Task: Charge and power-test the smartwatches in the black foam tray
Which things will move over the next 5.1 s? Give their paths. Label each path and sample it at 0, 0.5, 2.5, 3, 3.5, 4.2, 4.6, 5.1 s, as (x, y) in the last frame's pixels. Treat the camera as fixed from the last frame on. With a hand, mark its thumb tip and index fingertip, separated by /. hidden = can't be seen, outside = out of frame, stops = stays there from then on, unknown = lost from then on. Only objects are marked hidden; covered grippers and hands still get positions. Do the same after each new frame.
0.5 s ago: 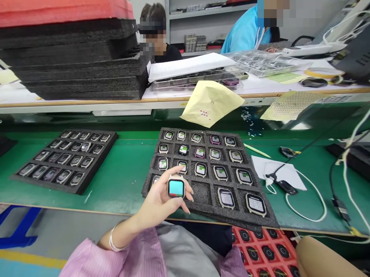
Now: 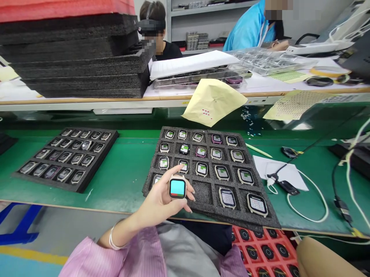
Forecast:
white-cased smartwatch: hidden (248, 194) hidden hidden (303, 195) (236, 199) (236, 200) (231, 199)
left hand: (189, 201)/(185, 164) (186, 194)/(182, 169) (154, 169)/(153, 161) (154, 170)/(153, 162) stops

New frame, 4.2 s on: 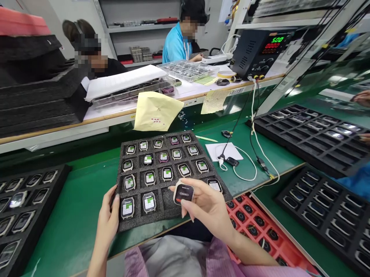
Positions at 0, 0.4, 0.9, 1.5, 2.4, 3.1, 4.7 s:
white-cased smartwatch: (184, 193) (183, 194) (181, 194) (186, 197) (183, 196) (244, 174) (213, 201)
left hand: (118, 195)/(117, 185) (118, 194)/(117, 185) (118, 195)/(117, 185) (118, 195)/(116, 186) (118, 195)/(116, 186) (147, 192)/(145, 178) (197, 203)/(198, 199)
right hand: (183, 202)/(181, 179) (182, 205)/(180, 180) (186, 198)/(178, 177) (185, 194)/(181, 184) (184, 205)/(181, 179) (238, 181)/(242, 161) (214, 201)/(207, 184)

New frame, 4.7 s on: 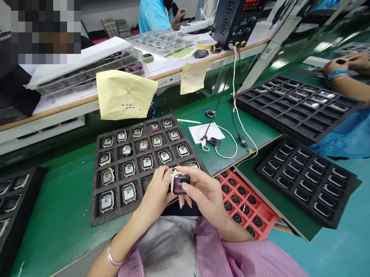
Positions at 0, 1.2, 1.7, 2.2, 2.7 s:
white-cased smartwatch: (181, 183) hidden hidden hidden (224, 167)
left hand: (177, 185)/(178, 181) (172, 183)/(176, 170) (173, 183)/(175, 168) (173, 183)/(175, 169) (173, 185)/(177, 170)

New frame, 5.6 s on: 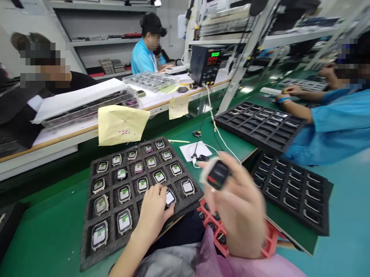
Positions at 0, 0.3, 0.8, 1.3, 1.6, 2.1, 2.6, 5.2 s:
white-cased smartwatch: (216, 174) (200, 171) (195, 171) (191, 169) stops
white-cased smartwatch: (169, 198) (169, 198) (161, 192) (146, 199) (144, 197) (139, 202) (137, 209) hidden
white-cased smartwatch: (187, 187) (187, 187) (187, 187) (185, 185) (184, 182) (166, 190) (168, 191) hidden
left hand: (169, 200)/(169, 190) (169, 200)/(169, 193) (163, 199)/(161, 184) (154, 209)/(150, 189) (151, 215)/(148, 185) (140, 195)/(144, 191) (137, 206)/(142, 198) unknown
right hand: (208, 178)/(204, 157) (198, 175)/(197, 159) (193, 179)/(187, 172) (185, 191)/(183, 181) (184, 190)/(178, 173) (163, 197)/(162, 178) (164, 186)/(163, 181) unknown

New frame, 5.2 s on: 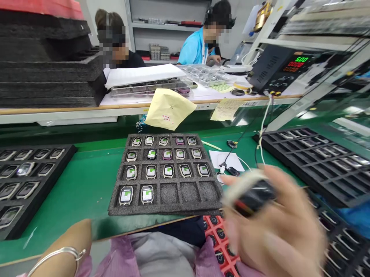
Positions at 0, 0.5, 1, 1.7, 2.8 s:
white-cased smartwatch: hidden (146, 188) (156, 195) (154, 195) (163, 196)
white-cased smartwatch: hidden (187, 184) (190, 189) (189, 193) (192, 187)

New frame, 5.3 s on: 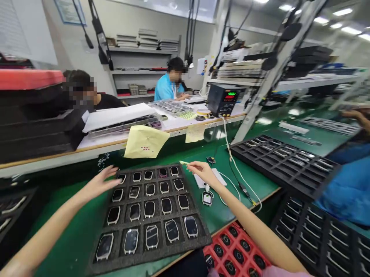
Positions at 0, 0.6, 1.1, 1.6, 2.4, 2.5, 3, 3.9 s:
white-cased smartwatch: (207, 199) (207, 199) (207, 199) (207, 201) (206, 206) (205, 207) (204, 205) (191, 199)
light green pen: (184, 163) (184, 163) (184, 163) (184, 163) (184, 163) (184, 163) (184, 163) (210, 168)
left hand: (131, 166)/(129, 160) (157, 155)/(157, 153) (157, 156)/(158, 153) (163, 166)/(161, 167) (211, 213)/(204, 199) (209, 215)/(203, 200) (207, 213)/(202, 200) (191, 204)/(191, 196)
right hand: (188, 165)/(186, 168) (159, 155)/(157, 153) (158, 153)/(155, 154) (168, 150)/(164, 153) (217, 196)/(217, 199) (210, 196)/(211, 199) (208, 195)/(203, 192) (202, 168)/(200, 168)

